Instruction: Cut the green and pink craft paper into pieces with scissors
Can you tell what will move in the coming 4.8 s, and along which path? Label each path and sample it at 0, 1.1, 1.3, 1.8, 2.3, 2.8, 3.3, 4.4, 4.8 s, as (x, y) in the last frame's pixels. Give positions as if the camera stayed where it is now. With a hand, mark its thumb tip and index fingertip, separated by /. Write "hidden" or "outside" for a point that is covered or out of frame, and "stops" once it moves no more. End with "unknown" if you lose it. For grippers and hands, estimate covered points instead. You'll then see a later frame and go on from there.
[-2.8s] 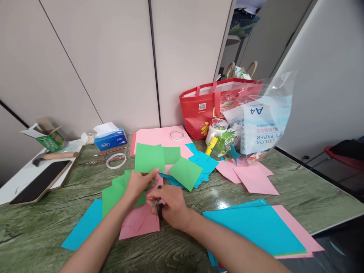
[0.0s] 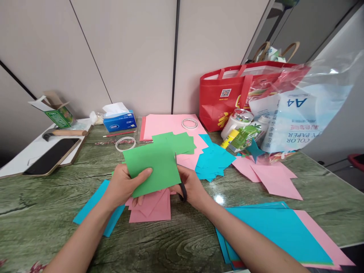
black-handled scissors: (181, 186) (182, 187) (182, 186) (182, 182) (200, 157) (216, 151) (195, 160) (195, 163) (201, 162)
green paper square: (152, 168) (153, 169) (154, 169) (155, 170) (176, 150) (188, 146) stops
folded green paper strip: (144, 164) (144, 164) (144, 164) (144, 164) (144, 164) (146, 170) (148, 160) (163, 161) (162, 159)
left hand: (154, 171)/(148, 187) (154, 172)/(146, 187) (154, 172)/(146, 187) (155, 173)/(147, 185) (153, 166)/(147, 155) (154, 180)/(150, 159) (133, 160)/(137, 162) (154, 165)/(154, 163) (155, 166)/(156, 162)
right hand: (164, 191)/(165, 178) (164, 191)/(165, 178) (163, 190)/(168, 182) (167, 180)/(171, 179) (187, 154)/(192, 153) (207, 146)/(214, 139) (181, 159)/(184, 153) (180, 164)/(185, 155) (184, 160)/(190, 154)

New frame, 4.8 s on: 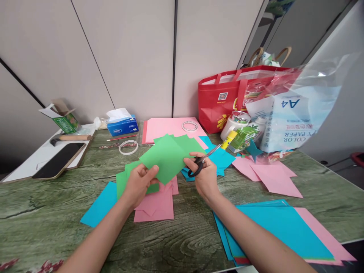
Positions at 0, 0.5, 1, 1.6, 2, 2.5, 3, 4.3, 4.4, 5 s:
black-handled scissors: (202, 162) (196, 163) (195, 163) (197, 163) (189, 168) (187, 170) (186, 171) (188, 172) (186, 172) (190, 169)
folded green paper strip: (165, 159) (162, 171) (169, 184) (173, 182) (148, 156) (151, 158) (154, 173) (161, 165) (162, 166) (164, 162)
left hand: (158, 166)/(159, 163) (161, 171)/(163, 168) (170, 180)/(170, 184) (173, 185)/(172, 183) (154, 163)/(154, 158) (156, 166)/(157, 160) (146, 160)/(150, 154) (156, 168)/(160, 162) stops
right hand: (185, 160)/(191, 155) (180, 164)/(183, 156) (180, 165)/(184, 159) (181, 162)/(187, 158) (173, 173)/(177, 164) (171, 177)/(176, 167) (172, 178)/(176, 170) (175, 173)/(179, 169) (175, 173)/(180, 170) (176, 170)/(183, 165)

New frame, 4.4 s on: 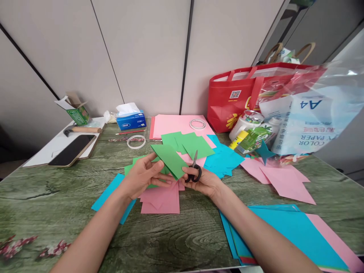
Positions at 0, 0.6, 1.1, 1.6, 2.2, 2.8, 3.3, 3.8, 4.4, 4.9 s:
black-handled scissors: (194, 168) (198, 166) (196, 167) (196, 166) (185, 176) stops
folded green paper strip: (170, 160) (173, 157) (166, 160) (151, 148) (155, 152) (157, 155) (159, 158) (153, 151) stops
left hand: (167, 163)/(170, 155) (166, 162)/(170, 157) (172, 165)/(172, 164) (160, 157)/(158, 149) (161, 159)/(161, 155) (163, 163)/(163, 161) (163, 165)/(164, 162) (160, 158)/(160, 154) stops
right hand: (183, 168)/(187, 166) (184, 165)/(191, 161) (178, 169)/(186, 162) (181, 168)/(182, 161) (174, 184)/(169, 173) (175, 183)/(173, 181) (177, 183)/(170, 181) (174, 184)/(168, 177) stops

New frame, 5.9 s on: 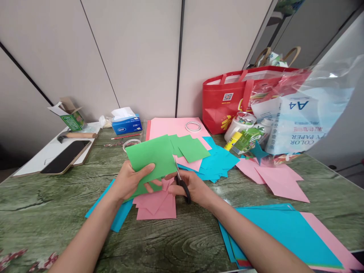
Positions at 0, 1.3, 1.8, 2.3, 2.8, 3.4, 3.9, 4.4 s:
folded green paper strip: (151, 159) (147, 156) (147, 156) (146, 155) (146, 155) (152, 159) (152, 159) (157, 163)
left hand: (157, 166)/(158, 163) (154, 163)/(154, 159) (154, 163)/(154, 160) (153, 162)/(153, 158) (153, 163)/(153, 158) (159, 167)/(159, 167) (158, 167)/(158, 165) (161, 171)/(161, 170)
right hand: (168, 192)/(166, 182) (167, 192)/(166, 184) (167, 192)/(165, 186) (167, 194)/(165, 186) (167, 189)/(168, 190) (167, 193)/(166, 183) (167, 189)/(171, 189) (168, 190)/(172, 186)

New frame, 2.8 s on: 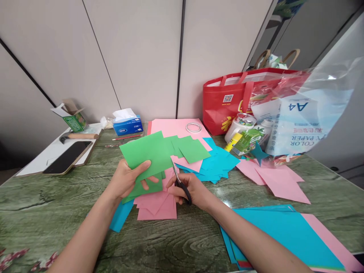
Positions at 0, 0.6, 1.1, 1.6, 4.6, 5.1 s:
black-handled scissors: (180, 181) (181, 181) (181, 181) (183, 184) hidden (195, 173)
folded green paper strip: (147, 155) (153, 160) (153, 160) (158, 164) (158, 159) (168, 162)
left hand: (153, 163)/(154, 158) (160, 168)/(159, 167) (159, 167)/(158, 166) (162, 171)/(162, 170) (150, 163)/(146, 147) (153, 165)/(154, 149)

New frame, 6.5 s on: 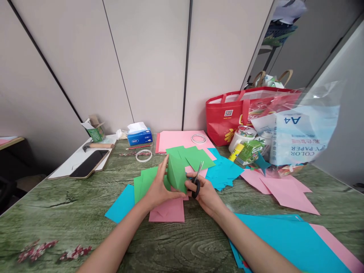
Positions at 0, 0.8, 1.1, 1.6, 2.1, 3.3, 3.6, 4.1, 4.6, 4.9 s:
black-handled scissors: (197, 181) (211, 175) (210, 180) (202, 175) (216, 160) (215, 163) (217, 163) (213, 165) (215, 164) (216, 160)
folded green paper strip: (177, 174) (191, 165) (185, 170) (172, 164) (177, 160) (180, 176) (180, 177) (177, 171) (177, 169) (172, 161)
left hand: (185, 194)/(167, 154) (164, 164)/(176, 171) (169, 172)/(187, 180) (160, 163)/(162, 161) (162, 165)/(163, 163) (166, 172)/(167, 170) (167, 171)/(168, 172) (167, 169)/(170, 173) (168, 171)/(170, 176) (166, 166)/(166, 172)
right hand: (187, 181)/(188, 175) (201, 174)/(202, 166) (199, 179)/(198, 169) (191, 175)/(194, 169) (203, 162)/(208, 156) (204, 163)/(206, 159) (204, 164)/(208, 160) (202, 166)/(206, 162) (202, 166)/(207, 161) (206, 161)/(209, 156)

